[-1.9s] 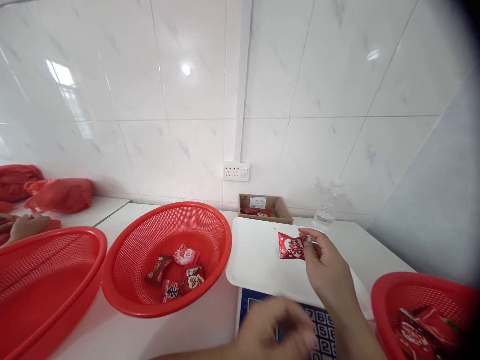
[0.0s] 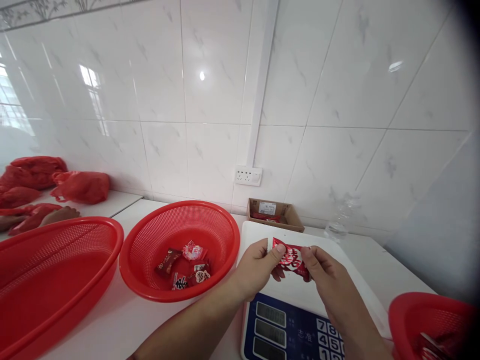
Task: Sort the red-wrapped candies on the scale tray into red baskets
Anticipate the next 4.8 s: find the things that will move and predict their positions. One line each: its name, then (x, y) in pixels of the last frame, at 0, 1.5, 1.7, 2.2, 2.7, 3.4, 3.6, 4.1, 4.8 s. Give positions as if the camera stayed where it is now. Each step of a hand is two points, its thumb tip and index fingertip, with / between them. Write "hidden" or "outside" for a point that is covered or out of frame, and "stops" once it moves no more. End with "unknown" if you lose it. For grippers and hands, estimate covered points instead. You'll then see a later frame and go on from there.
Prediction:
small red candy packet with white print: (290, 257) (291, 256) (290, 255) (292, 255) (289, 250) (289, 256) (290, 259) (289, 258) (287, 247)
left hand: (285, 243)/(286, 256) (296, 254)/(296, 274) (293, 252)/(294, 272) (293, 253)/(292, 258) (289, 252)/(288, 245) (291, 255)/(288, 249) (290, 252)/(286, 251) (277, 238)/(281, 247) (283, 240)/(281, 236)
right hand: (301, 246)/(302, 267) (291, 255)/(298, 283) (293, 252)/(296, 277) (296, 247)/(304, 272) (296, 249)/(293, 246) (295, 253)/(293, 255) (294, 252)/(292, 254) (298, 248)/(299, 259) (295, 248)/(295, 270)

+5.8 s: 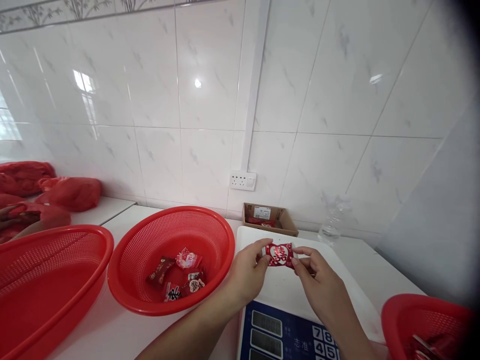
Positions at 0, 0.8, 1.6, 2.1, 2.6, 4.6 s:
long narrow red candy with pink end: hidden hidden hidden hidden outside (277, 241)
left hand: (268, 256)/(273, 241) (283, 281)/(285, 265) (290, 292)/(289, 272) (293, 301)/(293, 278) (292, 303)/(293, 280) (279, 249)/(279, 238)
right hand: (293, 257)/(292, 252) (289, 274)/(278, 257) outside/(418, 324) outside outside (322, 255)/(316, 250)

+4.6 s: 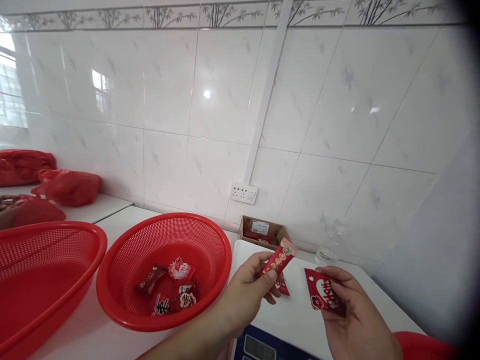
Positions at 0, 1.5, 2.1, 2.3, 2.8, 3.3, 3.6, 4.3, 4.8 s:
long narrow red candy with pink end: (278, 260) (295, 275) (297, 272) (296, 271) (296, 274) (296, 272) (289, 273) (289, 274) (284, 274)
wide dark red candy packet with white characters: (324, 291) (314, 317) (313, 320) (311, 323) (310, 320) (307, 322) (302, 326) stops
left hand: (281, 269)/(280, 257) (298, 290)/(290, 303) (290, 278)/(292, 297) (291, 278)/(293, 298) (289, 277)/(290, 299) (291, 281)/(292, 298) (292, 281)/(286, 293) stops
right hand: (323, 280)/(317, 274) (306, 269)/(302, 285) (301, 273)/(301, 290) (298, 274)/(302, 296) (297, 273)/(293, 282) (295, 273)/(286, 277) (289, 274)/(282, 279) (287, 278)/(280, 282) (287, 275)/(277, 282)

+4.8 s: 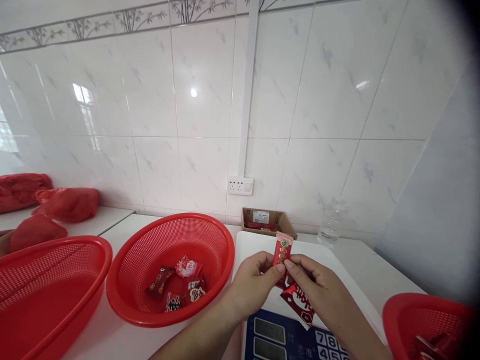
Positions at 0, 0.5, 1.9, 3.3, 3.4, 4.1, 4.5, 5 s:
long narrow red candy with pink end: (282, 257) (281, 260) (275, 269) (276, 263) (275, 263) (270, 261) (272, 261) (272, 256)
wide dark red candy packet with white characters: (299, 302) (299, 305) (296, 312) (297, 319) (297, 320) (306, 335) stops
left hand: (288, 262)/(285, 271) (287, 263)/(285, 272) (282, 259)/(277, 273) (281, 259)/(285, 273) (281, 260)/(287, 275) (277, 254)/(281, 268) (277, 259)/(281, 285) (288, 267)/(284, 285)
right hand: (284, 258)/(277, 266) (283, 260)/(277, 264) (279, 267)/(273, 270) (276, 268)/(274, 278) (276, 270)/(274, 280) (274, 282)/(281, 304) (277, 282)/(288, 304) (277, 283)/(281, 299)

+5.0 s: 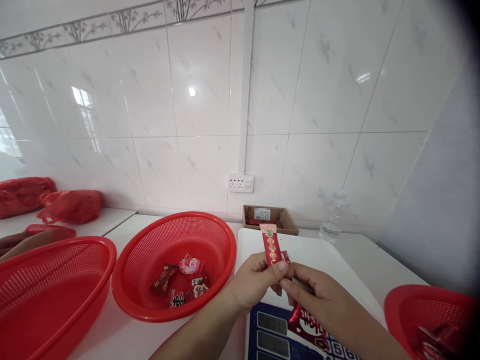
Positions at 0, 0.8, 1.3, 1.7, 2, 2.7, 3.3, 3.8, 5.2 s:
long narrow red candy with pink end: (272, 251) (270, 252) (269, 254) (271, 252) (269, 257) (268, 262) (267, 263) (278, 248) (279, 255)
wide dark red candy packet with white characters: (308, 325) (307, 325) (310, 328) (312, 329) (310, 330) (309, 332) (309, 332) (306, 319) (320, 323)
left hand: (288, 260)/(285, 279) (285, 259)/(282, 281) (280, 255)/(282, 275) (279, 255)/(284, 269) (279, 252)/(281, 270) (273, 250)/(278, 268) (263, 239)/(277, 253) (285, 259)/(285, 275) (275, 251)/(281, 286)
right hand: (278, 277)/(282, 292) (276, 278)/(285, 295) (277, 280)/(292, 301) (278, 279)/(294, 300) (276, 281)/(292, 303) (275, 284)/(290, 305) (275, 283)/(289, 301) (279, 268)/(289, 291) (291, 262)/(283, 270)

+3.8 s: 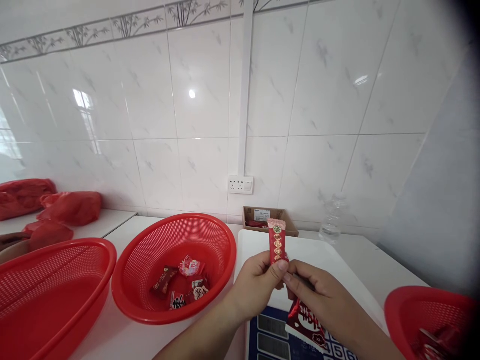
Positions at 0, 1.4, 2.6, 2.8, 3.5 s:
long narrow red candy with pink end: (278, 249) (279, 256) (305, 273) stops
wide dark red candy packet with white characters: (306, 321) (320, 324) (326, 329) (325, 328) (321, 319)
left hand: (285, 260)/(285, 276) (275, 252)/(281, 288) (299, 276)/(293, 304) (304, 280)/(297, 302) (301, 274)/(290, 293)
right hand: (279, 269)/(289, 292) (291, 263)/(283, 271) (293, 257)/(301, 290) (293, 257)/(301, 287) (301, 253)/(302, 291)

